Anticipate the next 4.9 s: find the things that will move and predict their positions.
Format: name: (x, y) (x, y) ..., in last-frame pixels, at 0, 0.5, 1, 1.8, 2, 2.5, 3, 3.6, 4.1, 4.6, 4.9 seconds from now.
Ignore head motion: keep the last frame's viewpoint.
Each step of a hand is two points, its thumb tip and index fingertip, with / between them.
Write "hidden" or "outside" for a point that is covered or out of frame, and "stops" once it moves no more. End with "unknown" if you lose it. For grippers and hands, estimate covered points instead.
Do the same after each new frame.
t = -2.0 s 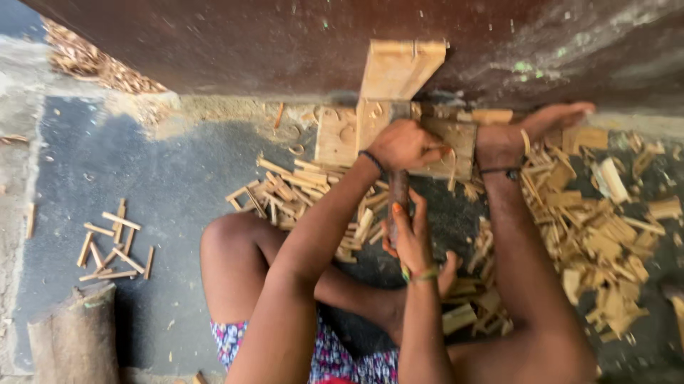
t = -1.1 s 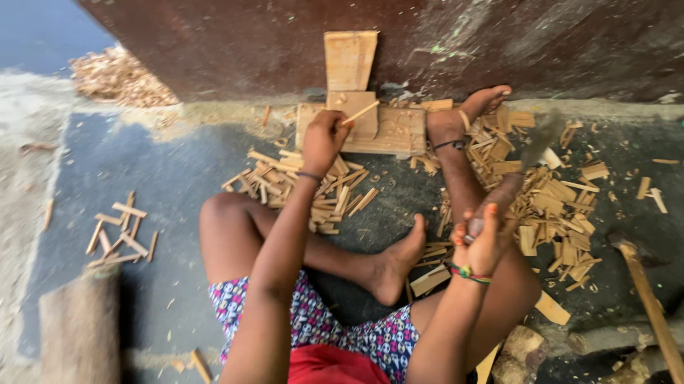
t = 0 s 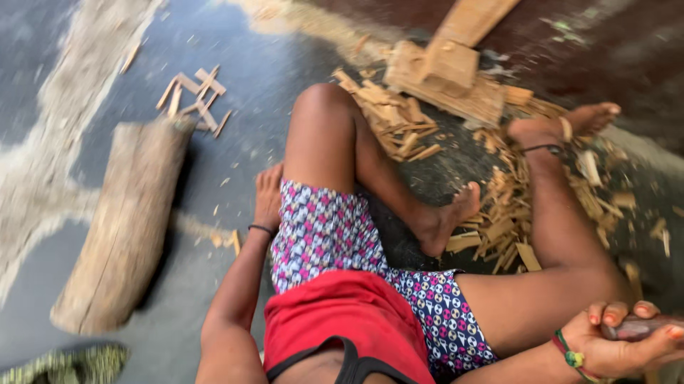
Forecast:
wood-handled chisel: (652, 329) outside outside (524, 117) (552, 116) (517, 161) (507, 158) (506, 158) (516, 170) (514, 178) (506, 167)
left hand: (293, 189)/(291, 167) (378, 180)/(394, 163) (328, 121)/(334, 103) (345, 64)/(342, 58) (379, 72)/(376, 73) (365, 97)/(366, 91) (359, 110)/(359, 111) (360, 118)/(372, 107) (388, 107)/(385, 103) (472, 70)/(477, 62) (474, 62)/(476, 58)
right hand: (675, 329)/(669, 325) outside outside (488, 160)/(506, 147) (504, 149)/(527, 140) (484, 188)/(497, 182) (474, 185)/(488, 178) (473, 189)/(490, 181) (480, 202)/(494, 198) (481, 206)/(493, 202) (474, 194)/(485, 192)

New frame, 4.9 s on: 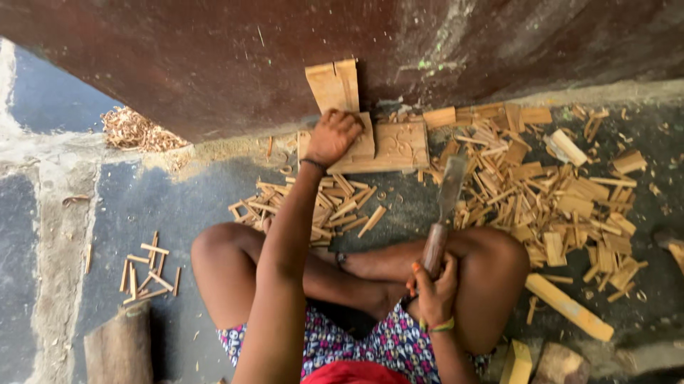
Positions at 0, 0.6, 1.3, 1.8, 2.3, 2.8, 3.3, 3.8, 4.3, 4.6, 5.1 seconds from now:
wood-handled chisel: (441, 219) (428, 216) (413, 201) (392, 200) (371, 206) (370, 205) (366, 204) (362, 199) (364, 178) (365, 169) (363, 178)
left hand: (359, 133)/(359, 128) (324, 138)/(330, 131) (344, 143)/(340, 120) (351, 148)/(342, 118) (399, 191)/(387, 191) (394, 188)/(390, 187) (393, 173)/(386, 180) (391, 175)/(386, 177) (396, 152)/(383, 159) (398, 144)/(382, 154) (388, 150)/(375, 155)
right hand: (417, 263)/(431, 252) (410, 260)/(425, 249) (395, 247)/(409, 235) (384, 242)/(407, 217) (376, 237)/(386, 214) (374, 236)/(385, 213) (369, 233)/(380, 212) (361, 230)/(376, 208) (360, 205)/(376, 185) (360, 190)/(375, 172) (364, 189)/(373, 171)

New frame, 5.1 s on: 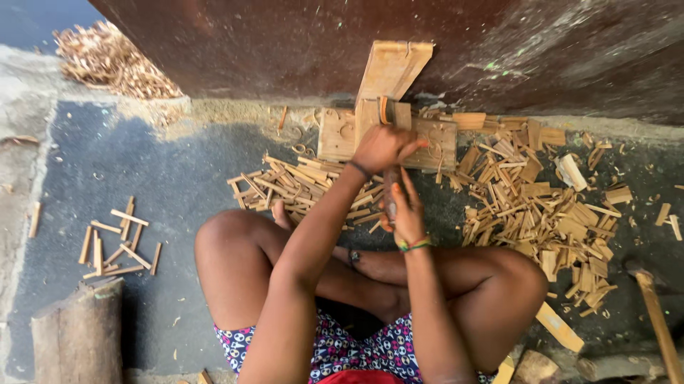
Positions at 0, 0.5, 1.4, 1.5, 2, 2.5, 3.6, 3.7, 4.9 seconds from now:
wood-handled chisel: (391, 171) (444, 188) (428, 193) (430, 192) (405, 199) (400, 196) (390, 161) (390, 157) (429, 194)
left hand: (424, 146)/(405, 148) (383, 131)/(375, 105) (382, 133)/(373, 111) (384, 137)/(375, 105) (439, 187)/(426, 178) (432, 178)/(418, 179) (430, 140)/(418, 142) (431, 135)/(420, 138) (385, 147)/(381, 120)
right hand: (395, 183)/(400, 164) (449, 218)/(451, 198) (426, 225)/(437, 205) (428, 224)/(439, 204) (412, 231)/(417, 210) (408, 227)/(412, 208) (390, 185)/(398, 172) (390, 182)/(397, 170) (429, 223)/(436, 208)

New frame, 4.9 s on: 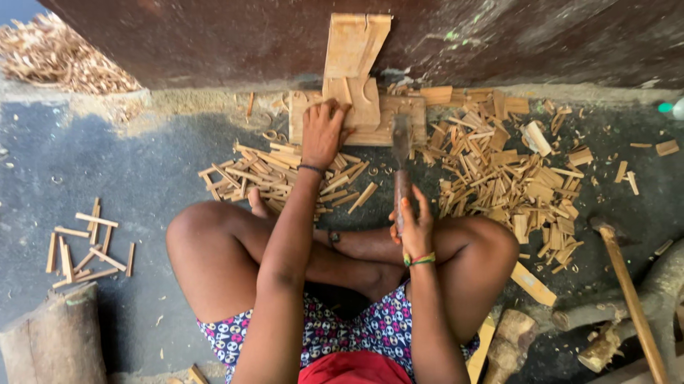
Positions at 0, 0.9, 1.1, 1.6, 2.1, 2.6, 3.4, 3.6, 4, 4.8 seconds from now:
wood-handled chisel: (402, 173) (402, 166) (400, 166) (377, 169) (368, 164) (364, 160) (347, 134) (352, 135) (424, 151) (408, 163)
left hand: (355, 130)/(347, 102) (351, 118)/(338, 101) (343, 115)/(332, 99) (391, 142)/(376, 122) (396, 143)/(382, 146) (391, 135)/(380, 137) (378, 101)/(370, 105) (372, 109)/(363, 105) (353, 133)/(337, 94) (359, 148)/(338, 98)
right hand: (404, 200)/(410, 186) (402, 197)/(410, 181) (400, 198)/(408, 182) (386, 201)/(388, 183) (380, 193)/(379, 177) (374, 189)/(374, 175) (350, 156)/(354, 145) (362, 158)/(358, 147) (422, 174)/(427, 165) (407, 193)/(414, 181)

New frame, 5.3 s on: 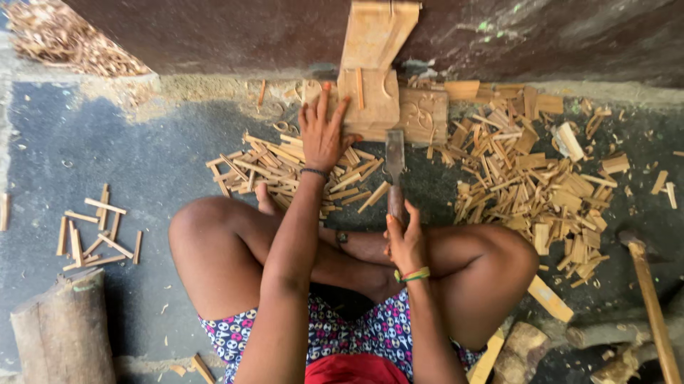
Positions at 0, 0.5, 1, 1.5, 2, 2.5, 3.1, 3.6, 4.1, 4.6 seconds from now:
wood-handled chisel: (395, 185) (391, 189) (399, 186) (410, 187) (403, 171) (385, 178) (385, 176) (379, 175) (375, 163) (370, 139)
left hand: (360, 141)/(347, 95) (357, 141)/(347, 99) (364, 114)/(347, 81) (361, 112)/(356, 93) (377, 117)/(353, 76) (420, 164)/(403, 161) (418, 156)/(401, 159) (412, 153)/(399, 154) (408, 143)/(394, 144) (404, 117)/(389, 118)
right hand: (389, 218)/(402, 202) (390, 223)/(400, 207) (399, 222)/(407, 204) (410, 225)/(418, 207) (404, 210)/(411, 190) (395, 211)/(395, 194) (396, 207)/(395, 193) (385, 204)/(389, 193) (379, 193)/(382, 182) (370, 166)/(375, 158)

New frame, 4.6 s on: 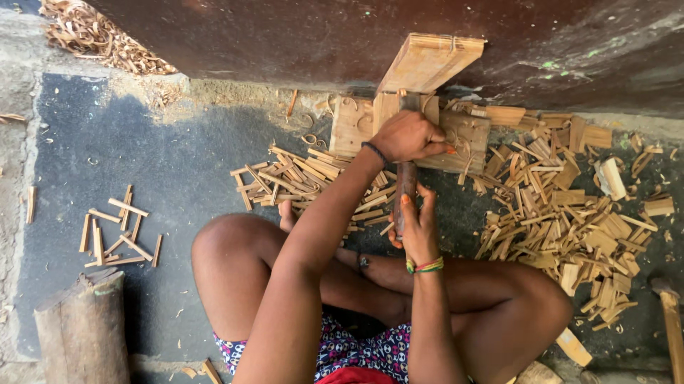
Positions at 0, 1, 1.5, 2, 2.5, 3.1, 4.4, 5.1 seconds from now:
wood-handled chisel: (407, 165) (443, 192) (455, 219) (450, 215) (425, 218) (418, 211) (411, 192) (407, 167)
thin orange-brown wooden stick: (403, 95) (402, 115) (405, 114) (408, 118) (408, 115) (408, 115) (408, 115) hidden
left hand: (449, 148)/(430, 145) (404, 152)/(402, 127) (403, 140)/(394, 125) (410, 146)/(393, 110) (468, 207)/(454, 196) (460, 194)/(444, 193) (456, 181)/(428, 177) (454, 151)/(444, 143)
right hand: (406, 196)/(410, 185) (437, 224)/(443, 215) (450, 261)/(460, 243) (450, 258)/(455, 240) (433, 251)/(433, 238) (425, 247)/(427, 235) (407, 228)/(412, 220) (404, 196)/(409, 188)

